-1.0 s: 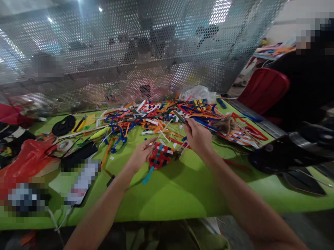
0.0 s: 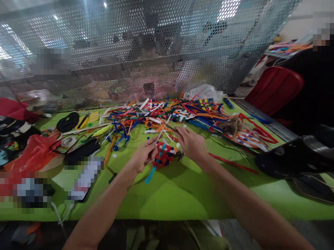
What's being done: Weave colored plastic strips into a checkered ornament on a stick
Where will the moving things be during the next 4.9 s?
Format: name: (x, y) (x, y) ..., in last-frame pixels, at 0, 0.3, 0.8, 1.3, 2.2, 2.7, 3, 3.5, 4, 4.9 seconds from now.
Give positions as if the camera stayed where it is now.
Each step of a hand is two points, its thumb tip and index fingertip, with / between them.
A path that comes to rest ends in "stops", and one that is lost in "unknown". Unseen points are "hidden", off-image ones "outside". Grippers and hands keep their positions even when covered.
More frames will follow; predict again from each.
thin wooden stick: (163, 128) (160, 127) (168, 147) (163, 131) (163, 125) (163, 128) stops
red utility knife: (180, 134) (169, 143) (184, 129) (167, 146) (175, 139) (169, 143) (175, 139) (175, 136) (179, 133) (177, 135)
left hand: (159, 142)/(162, 137) (156, 141)/(160, 135) (165, 148)/(166, 153) (158, 141)/(156, 147) (157, 141)/(156, 149) (158, 140)/(156, 147) (158, 141)/(156, 147) (158, 142)/(157, 147) (156, 143)/(155, 148) (155, 143)/(156, 148)
right hand: (173, 134)/(172, 132) (165, 143)/(163, 142) (177, 130)/(176, 132) (166, 143)/(163, 140) (171, 137)/(169, 135) (168, 140)/(167, 138) (171, 138)/(169, 135) (173, 135)/(171, 133) stops

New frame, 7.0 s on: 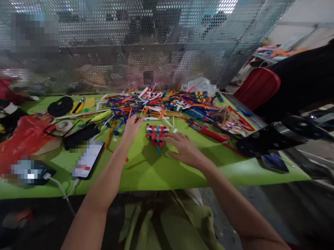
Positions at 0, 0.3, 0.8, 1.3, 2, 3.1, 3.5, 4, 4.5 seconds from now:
checkered woven ornament with blue tail: (157, 135) (158, 138) (184, 145) (233, 157) (160, 132) (155, 141) (155, 137) (148, 129) (170, 139)
right hand: (170, 150)/(161, 138) (163, 153)/(156, 150) unknown

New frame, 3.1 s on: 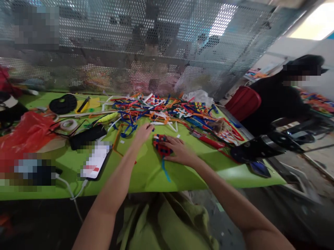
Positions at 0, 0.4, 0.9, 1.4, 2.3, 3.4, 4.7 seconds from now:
checkered woven ornament with blue tail: (162, 146) (160, 143) (152, 134) (174, 145) (176, 143) (183, 146) (179, 135)
right hand: (164, 157)/(161, 142) (163, 148)/(161, 136) (157, 140)/(157, 133) (180, 161)/(179, 147) (176, 155)/(177, 147) (192, 154)/(184, 146) (183, 136)/(181, 133)

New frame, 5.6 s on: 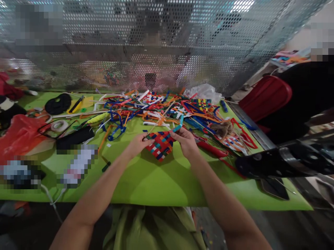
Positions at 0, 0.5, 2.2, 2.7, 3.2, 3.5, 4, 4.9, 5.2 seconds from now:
checkered woven ornament with blue tail: (160, 144) (152, 145) (219, 169) (154, 139) (153, 131) (144, 125) (146, 124) (139, 119) (142, 121)
thin wooden stick: (161, 119) (120, 97) (145, 105) (161, 118) (177, 134) (205, 126) (188, 128) (214, 132) (199, 136)
left hand: (156, 139)/(154, 139) (129, 119)/(132, 122) (143, 125)/(148, 130) (155, 137)/(154, 138) (149, 136)/(155, 131) (141, 129)/(147, 124) (145, 133)/(155, 128) (144, 125)/(151, 128) (146, 127)/(151, 132)
right hand: (171, 132)/(172, 132) (160, 143)/(159, 144) (238, 168)/(249, 167) (161, 126)/(162, 129) (164, 132)/(161, 131) (210, 117)/(193, 128) (170, 129)/(166, 134) (190, 122)/(176, 129) (185, 125)/(174, 132)

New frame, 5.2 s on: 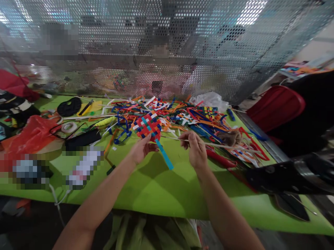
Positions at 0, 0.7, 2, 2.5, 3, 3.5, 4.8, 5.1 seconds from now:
checkered woven ornament with blue tail: (148, 126) (147, 122) (152, 133) (156, 141) stops
thin wooden stick: (206, 144) (183, 168) (176, 162) (164, 155) (140, 163) (140, 162) hidden hidden
red utility knife: (219, 158) (219, 158) (219, 158) (219, 158) (210, 155) (191, 140) (176, 147) (195, 143)
left hand: (152, 133)/(156, 137) (150, 131)/(151, 133) (152, 136)/(148, 137) (156, 138)/(156, 138) (151, 133)/(155, 129) (154, 135)/(158, 131) (162, 142)/(160, 147) (161, 143)/(162, 149)
right hand: (191, 132)/(180, 139) (165, 143)/(159, 147) (164, 144)/(162, 146) (159, 147)/(157, 150) (218, 160)/(213, 152) (191, 145)/(189, 137) (169, 149)/(166, 143) (184, 140)/(181, 136)

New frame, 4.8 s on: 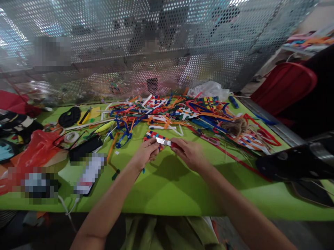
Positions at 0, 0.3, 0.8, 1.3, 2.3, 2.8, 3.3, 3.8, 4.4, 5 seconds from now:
red utility knife: (173, 145) (195, 138) (174, 146) (174, 145) (175, 146) (184, 142) (175, 147) (176, 147) (177, 148) (183, 144)
right hand: (171, 146)/(167, 141) (186, 135)/(182, 131) (172, 147)/(167, 144) (172, 146)/(169, 142) (173, 148)/(168, 143) (180, 143)/(175, 138) (172, 149)/(168, 142) (174, 149)/(169, 145) (176, 150)/(168, 145) (179, 143)/(175, 141)

